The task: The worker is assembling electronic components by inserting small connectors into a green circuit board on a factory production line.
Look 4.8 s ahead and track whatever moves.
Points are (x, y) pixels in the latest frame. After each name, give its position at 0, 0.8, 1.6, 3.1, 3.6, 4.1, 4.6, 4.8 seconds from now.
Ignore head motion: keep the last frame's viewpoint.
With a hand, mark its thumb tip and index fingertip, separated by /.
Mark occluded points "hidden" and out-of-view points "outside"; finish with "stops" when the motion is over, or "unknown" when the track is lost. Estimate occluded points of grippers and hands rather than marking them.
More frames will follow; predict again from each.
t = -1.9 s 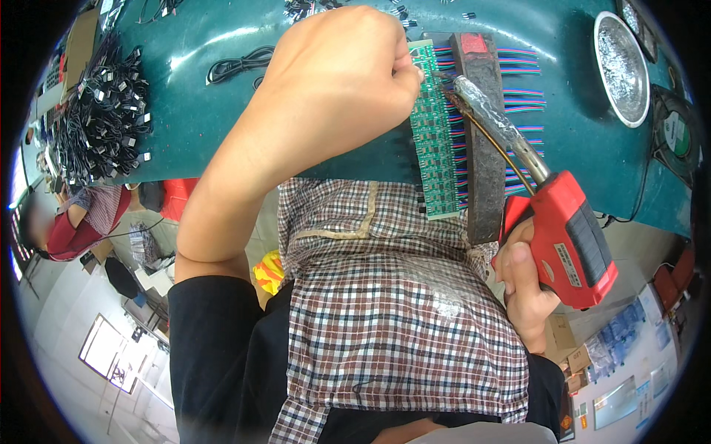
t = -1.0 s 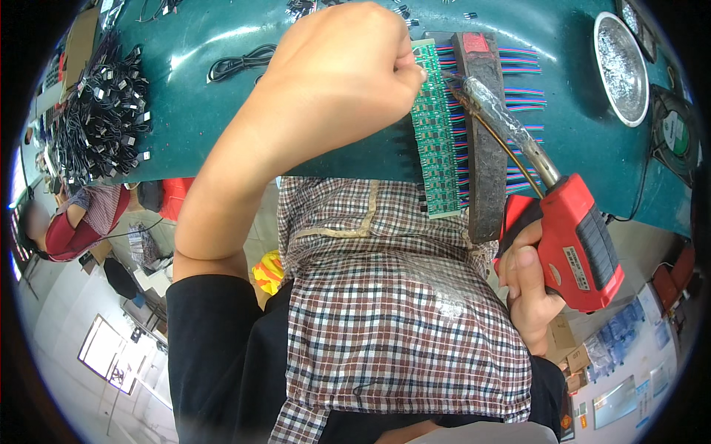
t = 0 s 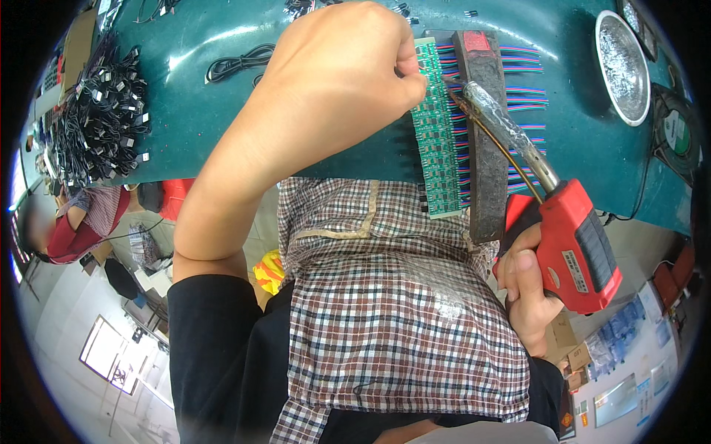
red soldering gun: (568, 218) (554, 207) (588, 216) (603, 219) (627, 182) (600, 142) (614, 146) (618, 143)
black bundled USB cable: (258, 80) (266, 86) (274, 87) (307, 93) stops
black bundled USB cable: (239, 63) (239, 63) (239, 63) (225, 19) (280, 50) (353, 103) (426, 170) (429, 173)
left hand: (417, 67)/(395, 73) (420, 70)/(395, 73) (398, 76)/(381, 60) (225, 11)/(212, 6) (411, 132)/(403, 134) (467, 145)/(454, 155) (468, 154)/(460, 150) (470, 158)/(462, 156)
right hand: (518, 249)/(519, 238) (509, 239)/(511, 235) (540, 242)/(537, 239) (554, 243)/(546, 244) (531, 203)/(557, 186) (491, 168)/(517, 151) (489, 175)/(544, 137) (494, 170)/(547, 137)

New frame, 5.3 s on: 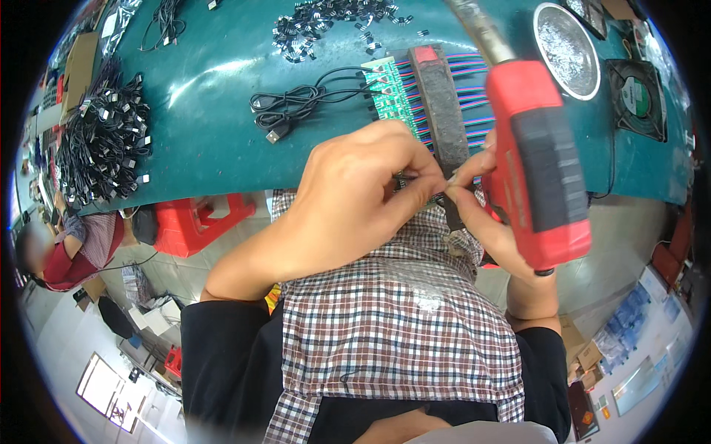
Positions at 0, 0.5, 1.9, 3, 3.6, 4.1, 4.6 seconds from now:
red soldering gun: (529, 128) (569, 166) (531, 201) (523, 204) (528, 206) (546, 203) (564, 201)
black bundled USB cable: (400, 178) (356, 109) (366, 104) (371, 107) hidden hidden (328, 142)
left hand: (423, 185)/(421, 175) (382, 103)/(365, 102) (380, 98)/(362, 95) (378, 105)/(367, 101) (377, 105)/(365, 100) (378, 101)/(367, 98) (304, 26)/(290, 23)
right hand: (453, 191)/(478, 143) (497, 216)/(513, 171) (490, 237)/(497, 232) (483, 242)/(491, 236) (487, 241)/(491, 241) (499, 240)/(503, 235) (522, 231)/(519, 227)

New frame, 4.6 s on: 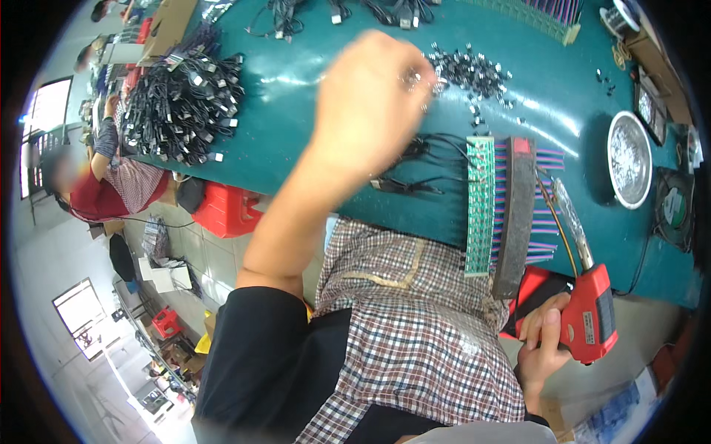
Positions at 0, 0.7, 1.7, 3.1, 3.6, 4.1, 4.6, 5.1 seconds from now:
red soldering gun: (590, 291) (586, 278) (598, 271) (594, 272) (555, 291) stops
black bundled USB cable: hidden (337, 81) (426, 184) (436, 175) (443, 173) hidden hidden hidden
left hand: (422, 78)/(409, 70) (293, 77)/(299, 73) (474, 185)/(467, 181) (468, 183)/(455, 175) stops
right hand: (549, 309)/(548, 305) (549, 295)/(544, 298) (547, 291)/(553, 282) (539, 297)/(558, 266) (516, 313)/(519, 311) (518, 314)/(523, 315) (520, 315)/(524, 303) (519, 318)/(521, 318)

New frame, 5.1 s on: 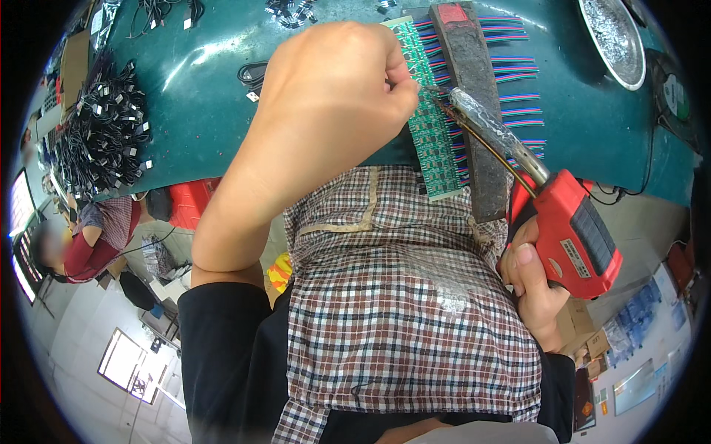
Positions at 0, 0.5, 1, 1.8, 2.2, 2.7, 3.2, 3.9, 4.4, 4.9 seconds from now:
red soldering gun: (565, 206) (576, 215) (583, 217) (595, 210) (594, 212) (576, 224) (560, 212) (569, 218) (561, 218) (557, 217)
black bundled USB cable: hidden hidden hidden outside (185, 26) (266, 127) (272, 129) (272, 130) (385, 94) (393, 95)
left hand: (399, 81)/(383, 76) (400, 82)/(384, 77) (412, 90)/(385, 79) outside (316, 36)/(313, 27) (399, 89)/(389, 92) (406, 92)/(392, 98) (406, 87)/(393, 91) (405, 95)/(398, 88) (410, 96)/(404, 86)
right hand: (519, 243)/(521, 241) (525, 251)/(527, 245) (533, 248)/(532, 246) (547, 239)/(541, 237) (547, 238)/(543, 242) (523, 257)/(522, 251) (514, 246)/(515, 244) (516, 252)/(524, 246) stops

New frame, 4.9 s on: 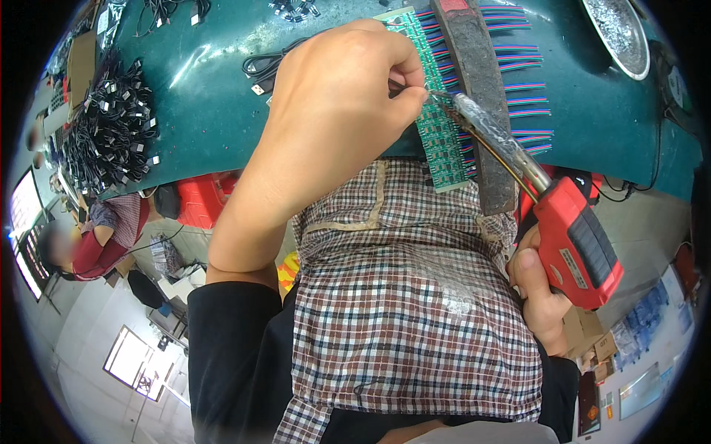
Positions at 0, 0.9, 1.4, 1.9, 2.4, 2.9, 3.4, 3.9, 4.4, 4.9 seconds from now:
red soldering gun: (567, 213) (587, 212) (588, 208) (588, 208) (589, 208) (590, 208) (593, 212) (598, 216) (602, 215) (617, 164)
black bundled USB cable: (397, 88) (320, 113) (320, 113) (320, 113) (320, 113) (320, 113) (320, 113) hidden hidden hidden
black bundled USB cable: hidden outside (229, 41) (228, 39) (227, 46) (229, 53) (176, 51) (404, 78) (311, 57) (389, 111)
black bundled USB cable: hidden hidden (200, 97) (200, 93) (193, 80) (193, 104) stops
left hand: (414, 88)/(407, 78) (205, 13)/(189, 11) (175, 73)/(172, 88) (187, 83)/(187, 91) (212, 102)/(202, 93) (209, 113)/(198, 105) (130, 75)/(131, 71) (398, 41)/(400, 30) (358, 21)/(358, 17) (433, 112)/(425, 104)
right hand: (521, 250)/(529, 246) (541, 246)/(544, 236) (542, 239)/(542, 234) (545, 235)/(542, 233) unknown

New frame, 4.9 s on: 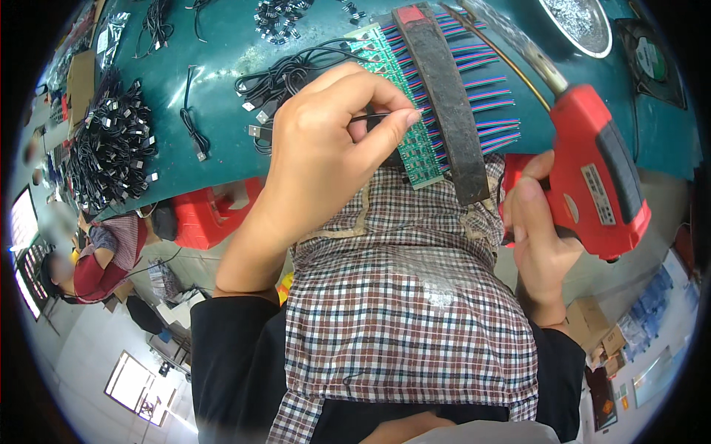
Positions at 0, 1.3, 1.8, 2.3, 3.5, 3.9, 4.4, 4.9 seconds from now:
red soldering gun: (587, 139) (503, 47) (496, 52) (522, 66) (545, 200) (543, 200) (555, 210) (555, 210)
left hand: (406, 115)/(398, 109) (412, 109)/(407, 106) (429, 137)/(413, 125) (349, 117)/(339, 121) (392, 101)/(377, 105) stops
right hand: (520, 182)/(528, 161) (437, 131)/(472, 67) (460, 130)/(482, 81) (483, 133)/(499, 94) (506, 241)/(507, 231) (505, 240)/(510, 232) (513, 249)/(519, 246) (513, 253)/(517, 234)

